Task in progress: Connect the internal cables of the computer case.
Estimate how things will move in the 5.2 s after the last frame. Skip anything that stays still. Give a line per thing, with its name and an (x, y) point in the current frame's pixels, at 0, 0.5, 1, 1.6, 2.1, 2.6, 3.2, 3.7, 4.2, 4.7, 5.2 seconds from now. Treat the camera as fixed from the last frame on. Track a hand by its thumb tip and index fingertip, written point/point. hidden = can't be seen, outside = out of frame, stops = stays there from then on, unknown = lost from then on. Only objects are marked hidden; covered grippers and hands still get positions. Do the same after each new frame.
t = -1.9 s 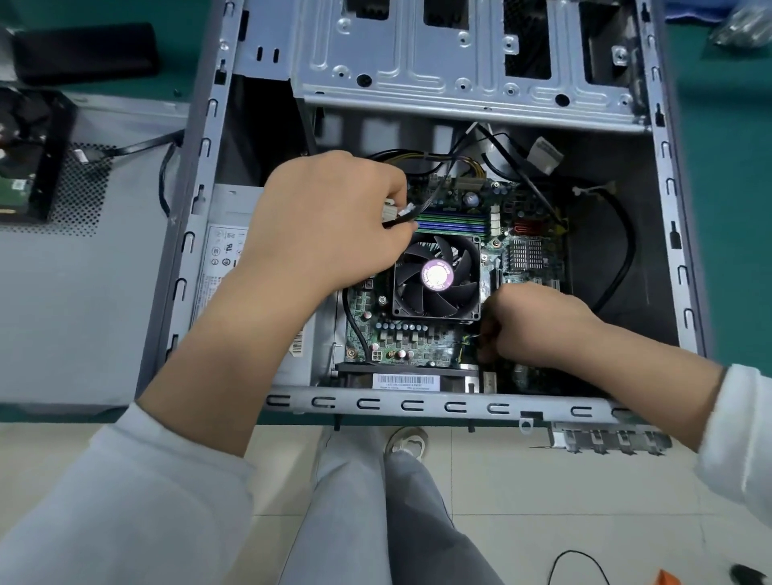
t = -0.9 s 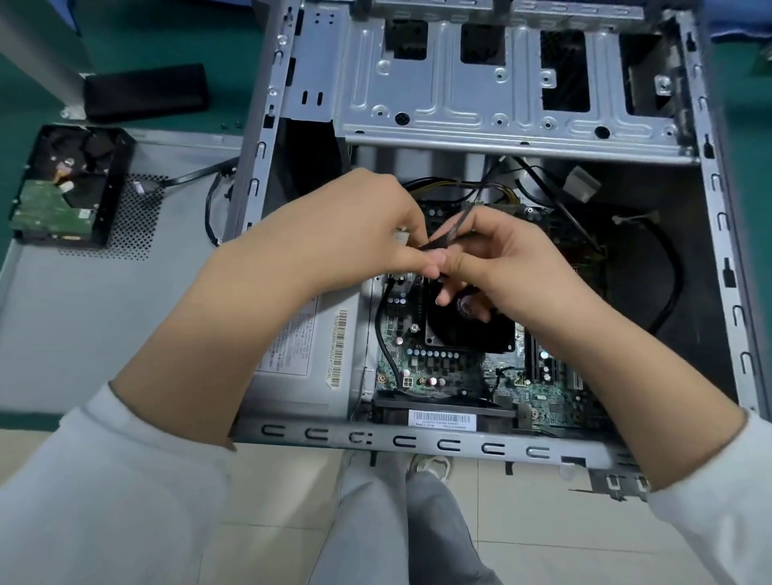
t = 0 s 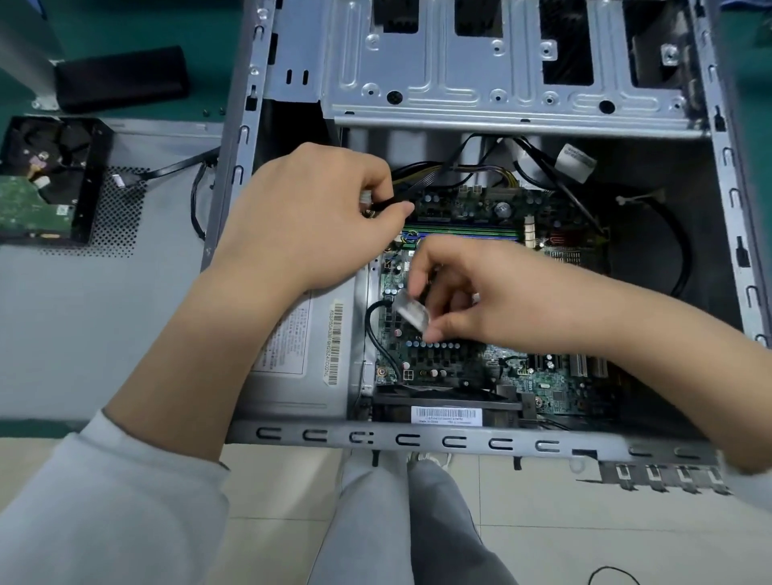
black cable with white tag: (373, 309) (368, 325) (374, 327) stops
right hand: (419, 340)/(409, 308) (420, 339)/(415, 346) (407, 356)/(418, 357) (434, 338)/(433, 355) (422, 349)/(422, 355) (415, 361)/(426, 365) (416, 358)/(418, 360) (413, 359)/(417, 359) (415, 360)/(419, 358) (416, 361)/(427, 365) (412, 365)/(425, 365)

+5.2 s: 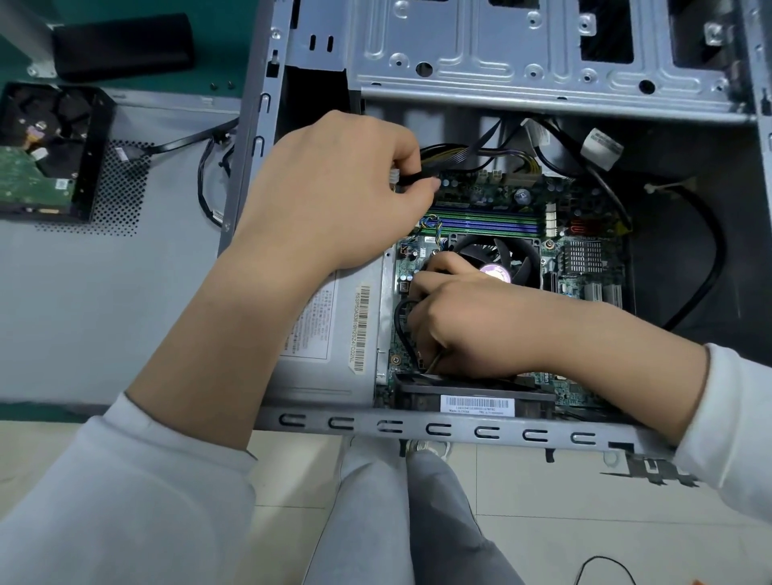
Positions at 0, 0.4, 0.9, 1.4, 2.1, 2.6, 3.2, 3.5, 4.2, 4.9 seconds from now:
right hand: (429, 354)/(443, 353) (429, 353)/(441, 353) (435, 337)/(441, 344) (432, 341)/(434, 347) (432, 340)/(440, 349) (429, 342)/(438, 348) (431, 343)/(436, 352) (426, 334)/(425, 340) (429, 341)/(434, 344) (418, 340)/(432, 340)

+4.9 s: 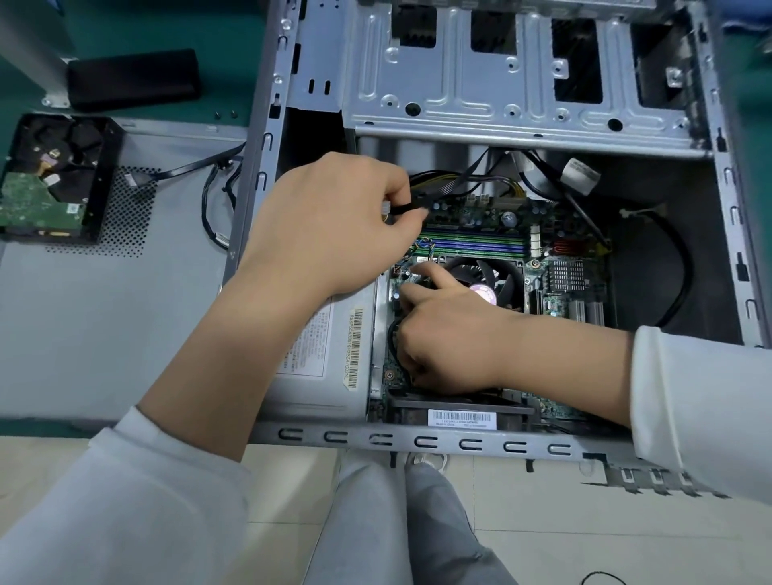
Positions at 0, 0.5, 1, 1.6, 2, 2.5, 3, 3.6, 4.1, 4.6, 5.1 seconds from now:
yellow and black power cable with white plug: (386, 210) (385, 210) (386, 209) (387, 210) (386, 210) (386, 217) (391, 216) (398, 233) (403, 239) (441, 244) (415, 235)
flat black internal cable: (445, 189) (448, 190) (448, 189) (450, 191) (449, 190) (456, 195) (467, 199) (460, 180) (434, 188) (420, 150) (424, 158)
left hand: (427, 200)/(398, 212) (427, 202)/(398, 213) (427, 201)/(398, 212) (429, 204)/(400, 218) (428, 205)/(399, 214) (432, 207)/(422, 213) (408, 229)/(442, 171) (429, 217)/(412, 185) (438, 230)/(436, 175) (406, 151)/(405, 156) (419, 164)/(411, 174)
right hand: (410, 357)/(423, 356) (409, 357)/(420, 356) (410, 348)/(426, 354) (414, 352)/(425, 357) (415, 351)/(425, 354) (398, 273)/(400, 273) (493, 189)/(498, 195) (467, 193)/(476, 187) (421, 279)/(397, 220) (490, 250)/(472, 214) (440, 247)/(418, 245)

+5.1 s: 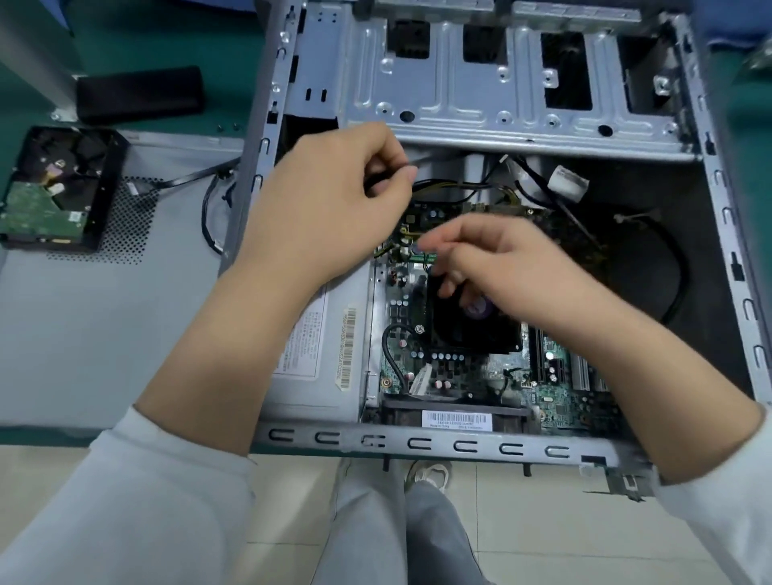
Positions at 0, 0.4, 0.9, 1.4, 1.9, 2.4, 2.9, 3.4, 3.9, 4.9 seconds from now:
yellow and black power cable with white plug: (410, 239) (410, 324) (429, 332) (397, 359) (383, 276) (387, 282) (385, 284) (386, 285) (414, 354) (398, 347)
right hand: (435, 251)/(413, 249) (423, 356)/(382, 340) (423, 335)/(409, 329) (404, 347)/(404, 348) (418, 346)/(418, 351) (413, 345)/(418, 353) (418, 350)/(430, 358) (408, 377)/(420, 368) (402, 377)/(407, 351) (394, 355)/(394, 334)

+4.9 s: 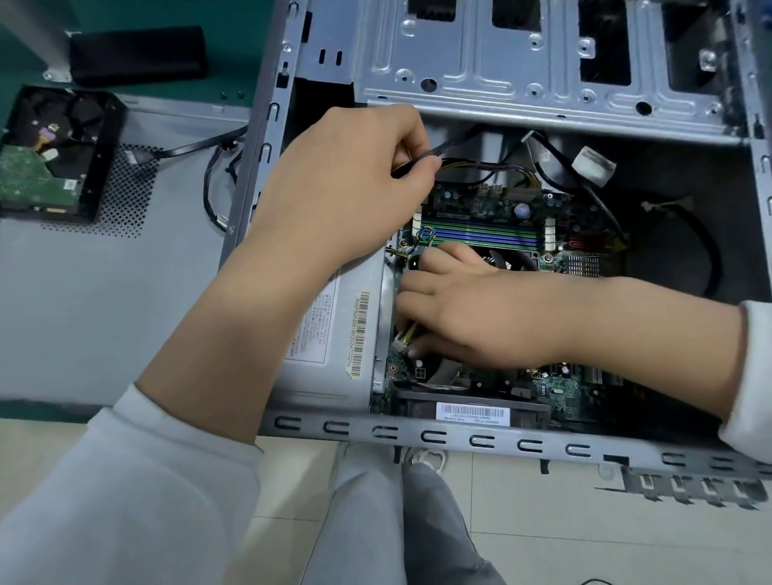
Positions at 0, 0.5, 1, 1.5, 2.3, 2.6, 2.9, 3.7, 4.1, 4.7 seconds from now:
yellow and black power cable with white plug: (408, 333) (393, 252) (395, 260) (393, 259) (395, 259) (394, 260) (396, 260) (393, 263) (392, 261) (418, 308)
left hand: (438, 150)/(426, 163) (439, 151)/(427, 164) (438, 153)/(428, 162) (438, 153)/(427, 164) (437, 152)/(426, 163) (435, 155)/(424, 163) (435, 154)/(424, 164) (432, 156)/(421, 166) (432, 151)/(417, 165) (416, 146)/(401, 166)
right hand: (405, 342)/(404, 319) (449, 310)/(445, 331) (428, 341)/(417, 349) (426, 341)/(415, 346) (420, 330)/(418, 339) (414, 335)/(424, 331) (412, 338)/(406, 333) (415, 343)/(416, 345) (407, 333)/(404, 345) (514, 278)/(498, 236)

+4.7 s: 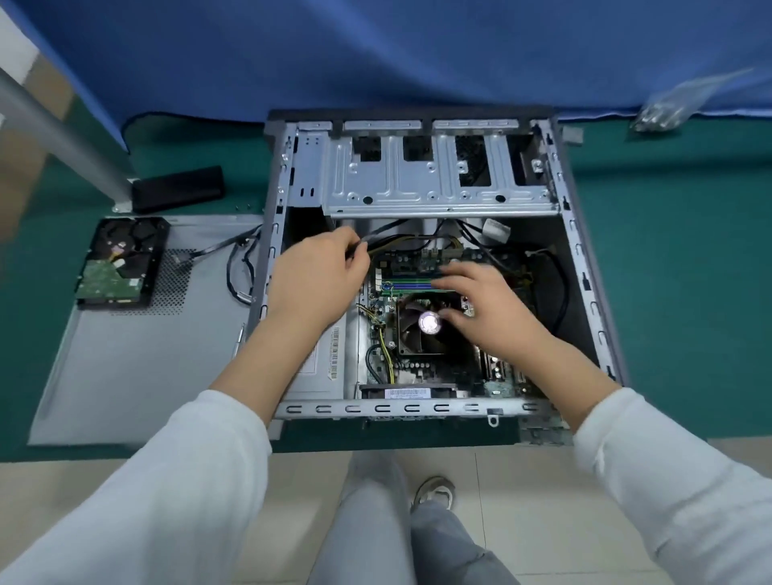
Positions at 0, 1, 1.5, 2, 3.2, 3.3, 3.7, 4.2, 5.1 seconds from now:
black SATA data cable with white label: (221, 245) (221, 245) (221, 245) (239, 240) (385, 164) (387, 164) (404, 192) (425, 156) (387, 83)
black SATA power cable with several connectors: (233, 274) (233, 274) (233, 274) (244, 266) (529, 53) (553, 43) (573, 102) (520, 3) outside
left hand: (360, 239)/(355, 249) (286, 266)/(264, 222) (284, 244)/(243, 211) (248, 247)/(244, 244) (379, 116)/(405, 114) (378, 122)/(413, 119) (368, 161)/(417, 146) (421, 136)/(462, 93) outside/(378, 49)
right hand: (440, 311)/(427, 285) (333, 196)/(326, 181) (331, 196)/(329, 180) (332, 193)/(329, 176) (531, 144)/(504, 114) (543, 144)/(513, 111) (608, 98)/(593, 47) (488, 161)/(477, 142) (406, 114)/(382, 114)

